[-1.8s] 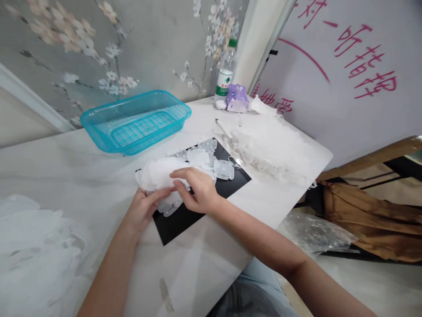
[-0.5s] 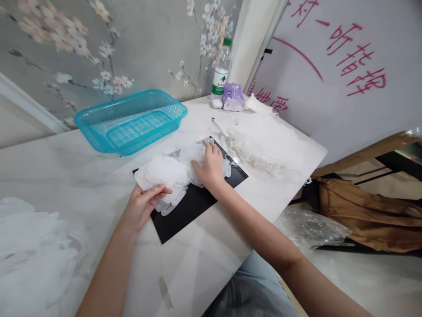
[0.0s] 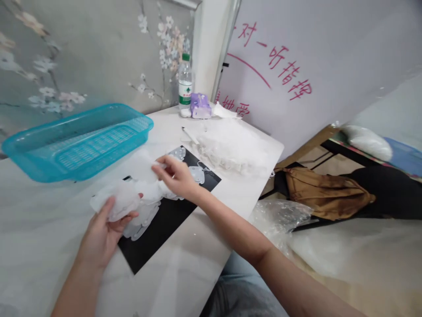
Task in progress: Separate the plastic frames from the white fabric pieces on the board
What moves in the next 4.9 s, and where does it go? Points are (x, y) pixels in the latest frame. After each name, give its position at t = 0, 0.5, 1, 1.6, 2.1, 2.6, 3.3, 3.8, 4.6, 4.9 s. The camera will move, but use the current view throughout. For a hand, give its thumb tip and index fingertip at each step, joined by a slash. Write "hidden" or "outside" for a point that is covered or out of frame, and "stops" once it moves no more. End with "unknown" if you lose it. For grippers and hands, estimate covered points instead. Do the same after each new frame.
stack of white fabric pieces: (119, 199) (118, 196) (123, 196) (118, 202) (121, 205) (121, 208) (119, 206) (116, 207) (118, 214) (118, 214)
left hand: (121, 198)/(127, 192) (126, 198)/(126, 189) (121, 196)/(129, 193) (132, 206)/(135, 204) (105, 199)/(132, 192) (105, 198)/(132, 195) (83, 203)/(131, 191) (73, 211)/(120, 190) (81, 199)/(131, 191) (81, 199)/(133, 190)
right hand: (157, 163)/(160, 164) (190, 148)/(200, 140) (158, 168)/(150, 169) (161, 180)/(158, 178) (170, 164)/(170, 166) (153, 170)/(157, 173) (145, 190)/(144, 177) (131, 206)/(128, 211) (152, 192)/(152, 185) (155, 187)/(153, 190)

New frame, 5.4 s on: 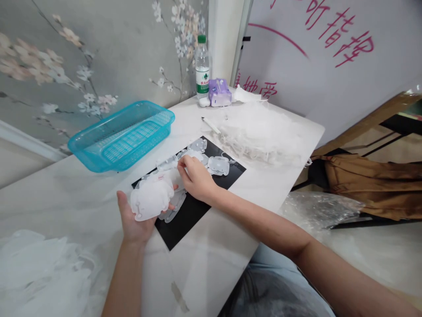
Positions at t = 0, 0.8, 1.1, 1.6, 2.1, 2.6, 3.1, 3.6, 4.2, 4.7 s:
left hand: (121, 188)/(162, 179) (124, 187)/(160, 177) (117, 186)/(154, 174) (119, 191)/(162, 175) (118, 191)/(160, 176) (117, 192)/(149, 175) (118, 192)/(155, 174) stops
right hand: (180, 167)/(178, 171) (180, 158)/(182, 162) (169, 177)/(165, 182) (185, 173)/(182, 174) (183, 168)/(181, 168) (169, 192)/(159, 192) (183, 176)/(183, 166) (180, 180)/(172, 177) (181, 182)/(175, 180) (184, 156)/(185, 161)

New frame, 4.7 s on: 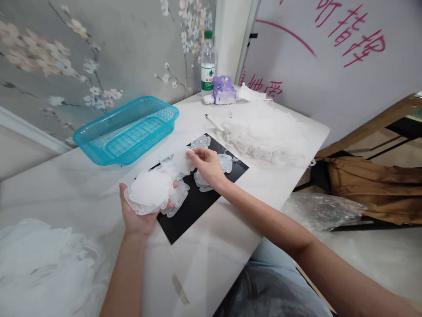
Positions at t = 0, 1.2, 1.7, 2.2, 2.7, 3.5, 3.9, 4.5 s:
stack of white fabric pieces: (149, 190) (150, 191) (149, 191) (149, 190) (149, 191) (154, 195) (157, 194) (161, 184)
left hand: (123, 181)/(157, 170) (121, 180)/(156, 174) (123, 181)/(156, 171) (123, 181)/(154, 170) (122, 182)/(153, 170) (126, 183)/(152, 171) (130, 182)/(157, 172) (163, 183)/(158, 172)
right hand: (188, 151)/(188, 156) (174, 185)/(176, 180) (180, 168)/(179, 173) (188, 153)/(189, 162) (179, 154)/(178, 164) (165, 181)/(169, 172) (161, 195)/(167, 182) (165, 188)/(163, 174)

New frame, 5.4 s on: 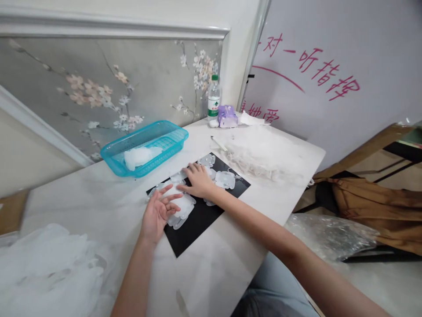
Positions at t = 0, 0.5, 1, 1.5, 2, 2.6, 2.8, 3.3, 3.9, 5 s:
small stack of white fabric pieces: hidden (180, 187) (169, 190) (172, 193) stops
left hand: (160, 191)/(172, 186) (157, 188)/(169, 186) (170, 194)/(170, 184) (152, 191)/(173, 185) (153, 192)/(173, 185) (152, 191)/(172, 184) (151, 191)/(170, 182) (150, 190)/(173, 186) (150, 191)/(174, 188) (154, 189)/(175, 188)
right hand: (178, 175)/(184, 162) (176, 183)/(180, 189) (184, 182)/(178, 179) (186, 183)/(185, 184) (199, 163)/(197, 168) (181, 178)/(181, 184) (181, 178)/(180, 184) (187, 184)/(184, 179) (191, 188)/(187, 189) (191, 184)/(190, 185)

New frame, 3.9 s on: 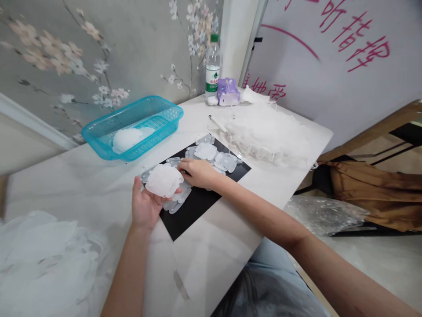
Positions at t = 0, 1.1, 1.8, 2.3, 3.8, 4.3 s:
small stack of white fabric pieces: (164, 180) (164, 180) (163, 180) (165, 179) (155, 136) (139, 135)
left hand: (138, 177)/(165, 173) (141, 175)/(166, 173) (140, 174)/(164, 171) (166, 184)/(168, 178) (157, 182)/(162, 171) (156, 181)/(162, 172)
right hand: (184, 173)/(180, 174) (184, 168)/(183, 170) (179, 158)/(179, 162) (185, 166)/(183, 168) (157, 145)/(165, 137) (169, 152)/(165, 146)

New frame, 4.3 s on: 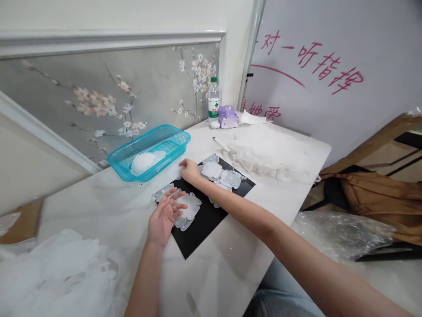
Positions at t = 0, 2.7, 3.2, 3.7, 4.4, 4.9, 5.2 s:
bunch of plastic frames and fabric: (212, 169) (212, 169) (205, 168) (204, 174) (188, 194) stops
right hand: (181, 172)/(177, 166) (176, 187)/(181, 196) (200, 171)/(207, 157) (202, 171)/(202, 170) (196, 172)/(187, 176) (196, 185)/(195, 180) (194, 183)/(197, 183)

